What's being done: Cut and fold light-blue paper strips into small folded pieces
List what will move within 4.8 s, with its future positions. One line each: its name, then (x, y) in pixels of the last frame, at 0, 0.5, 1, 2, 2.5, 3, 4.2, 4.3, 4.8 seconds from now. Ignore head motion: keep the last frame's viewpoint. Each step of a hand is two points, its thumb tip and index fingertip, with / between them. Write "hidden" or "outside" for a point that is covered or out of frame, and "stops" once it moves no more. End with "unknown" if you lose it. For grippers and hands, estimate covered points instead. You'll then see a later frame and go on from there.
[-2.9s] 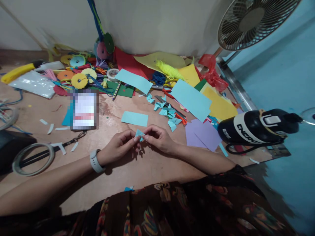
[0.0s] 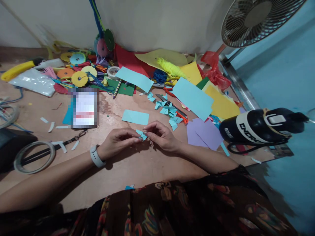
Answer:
small folded light-blue paper piece: (141, 134) (141, 135) (141, 136) (140, 139) (140, 139) (140, 139) (142, 147) (142, 148) (142, 153)
left hand: (141, 141)/(141, 139) (142, 139)/(136, 130) (142, 139)/(137, 128) (143, 141)/(137, 132) (144, 141)/(139, 131) (143, 141)/(138, 131) (145, 149)/(141, 137) (145, 150)/(142, 138) (145, 155)/(142, 142)
right hand: (146, 134)/(144, 131) (147, 135)/(143, 132) (147, 135)/(144, 133) (145, 138)/(142, 135) (145, 137)/(142, 134) (145, 138)/(142, 134) (144, 148)/(148, 150) (144, 149)/(147, 151) (145, 153)/(147, 156)

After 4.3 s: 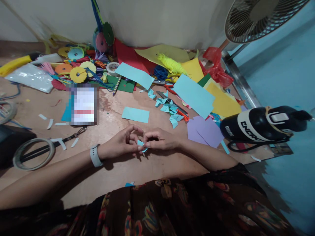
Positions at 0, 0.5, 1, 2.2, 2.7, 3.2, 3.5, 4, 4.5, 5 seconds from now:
small folded light-blue paper piece: (142, 146) (142, 150) (141, 132) (138, 143) (140, 140) (140, 134) (141, 128) (141, 130) (141, 133) (139, 136)
left hand: (145, 148)/(142, 136) (145, 153)/(142, 140) (142, 133)/(139, 136) (139, 148)/(135, 155) (139, 142)/(137, 152) (137, 130)/(139, 133) (139, 131)/(139, 128) (137, 131)/(136, 130) (142, 136)/(134, 130) (142, 140)/(139, 147)
right hand: (144, 146)/(147, 148) (146, 151)/(147, 153) (144, 134)/(145, 138) (144, 146)/(143, 149) (143, 142)/(144, 145) (143, 136)/(145, 140) (144, 130)/(145, 135) (144, 130)/(145, 132) (145, 130)/(144, 134) (143, 136)/(144, 140)

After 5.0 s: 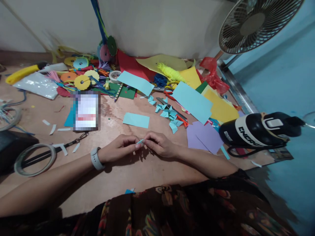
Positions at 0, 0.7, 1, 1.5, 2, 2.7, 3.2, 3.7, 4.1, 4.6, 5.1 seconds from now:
small folded light-blue paper piece: (140, 142) (141, 146) (156, 119) hidden hidden hidden hidden hidden hidden hidden hidden
light-blue paper strip: (136, 120) (136, 120) (136, 120) (137, 123) (135, 137) (137, 136) (137, 136) (138, 135) (137, 133) (134, 134) (134, 135)
left hand: (143, 146)/(140, 153) (143, 149)/(139, 158) (139, 139)/(143, 129) (140, 141)/(139, 128) (128, 133)/(137, 126) (134, 142)/(137, 137) (137, 145)/(137, 137) (136, 140)/(136, 135) (136, 147)/(138, 138) (135, 161)/(139, 144) (136, 153)/(141, 145)
right hand: (143, 141)/(145, 145) (144, 143)/(147, 148) (158, 116)/(162, 121) (146, 129)/(144, 121) (145, 145)/(138, 135) (146, 144)/(140, 138) (145, 144)/(142, 140) (147, 143)/(143, 141) (147, 139)/(145, 139) (145, 139)/(145, 139) (142, 135)/(147, 136)

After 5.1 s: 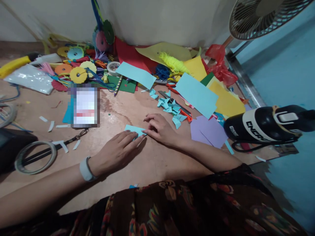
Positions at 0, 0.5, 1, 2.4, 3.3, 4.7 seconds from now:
left hand: (138, 149)/(143, 141) (139, 150)/(142, 139) (139, 149)/(143, 136) (139, 150)/(142, 138) (142, 150)/(140, 141) (141, 158)/(140, 144)
right hand: (144, 131)/(150, 132) (144, 130)/(150, 132) (144, 129)/(150, 131) (144, 128)/(150, 131) (149, 151)/(142, 129) (153, 150)/(147, 131)

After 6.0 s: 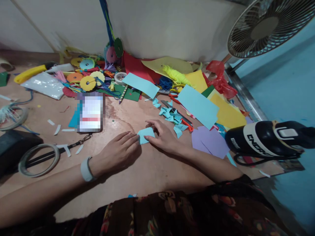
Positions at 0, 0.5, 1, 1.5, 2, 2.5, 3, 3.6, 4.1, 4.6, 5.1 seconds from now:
left hand: (136, 150)/(140, 144) (138, 143)/(141, 138) (137, 144)/(142, 136) (138, 145)/(141, 139) stops
right hand: (146, 136)/(145, 124) (153, 136)/(152, 118) (151, 139)/(148, 138) (149, 143)/(147, 143) (148, 143)/(147, 144) (149, 144)/(147, 144) (149, 144)/(147, 144) (144, 153)/(142, 136) (142, 153)/(141, 135) (150, 160)/(149, 140) (153, 157)/(151, 142)

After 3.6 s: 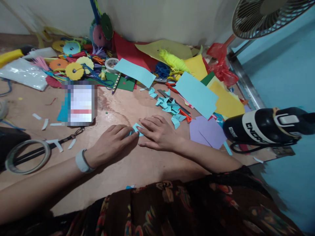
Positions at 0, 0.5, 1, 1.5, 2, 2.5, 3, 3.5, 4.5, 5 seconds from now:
light-blue paper strip: (137, 128) (137, 130) (139, 130) (140, 129) (138, 131) (137, 134) (139, 135) (138, 136) (136, 138) (136, 137)
left hand: (132, 141)/(138, 135) (132, 141)/(138, 136) (133, 141)/(137, 135) (132, 140)/(137, 134) (131, 134)/(130, 128) (131, 135)/(130, 126) (130, 143)/(137, 138) (129, 145)/(135, 140) (132, 149)/(136, 140) (129, 145)/(137, 139)
right hand: (141, 145)/(138, 128) (138, 145)/(137, 127) (147, 152)/(145, 133) (150, 149)/(147, 134) (141, 136)/(143, 131) (141, 137)/(140, 130) (141, 138)/(140, 132) (144, 137)/(147, 138) (145, 146)/(140, 146) (143, 145)/(140, 145)

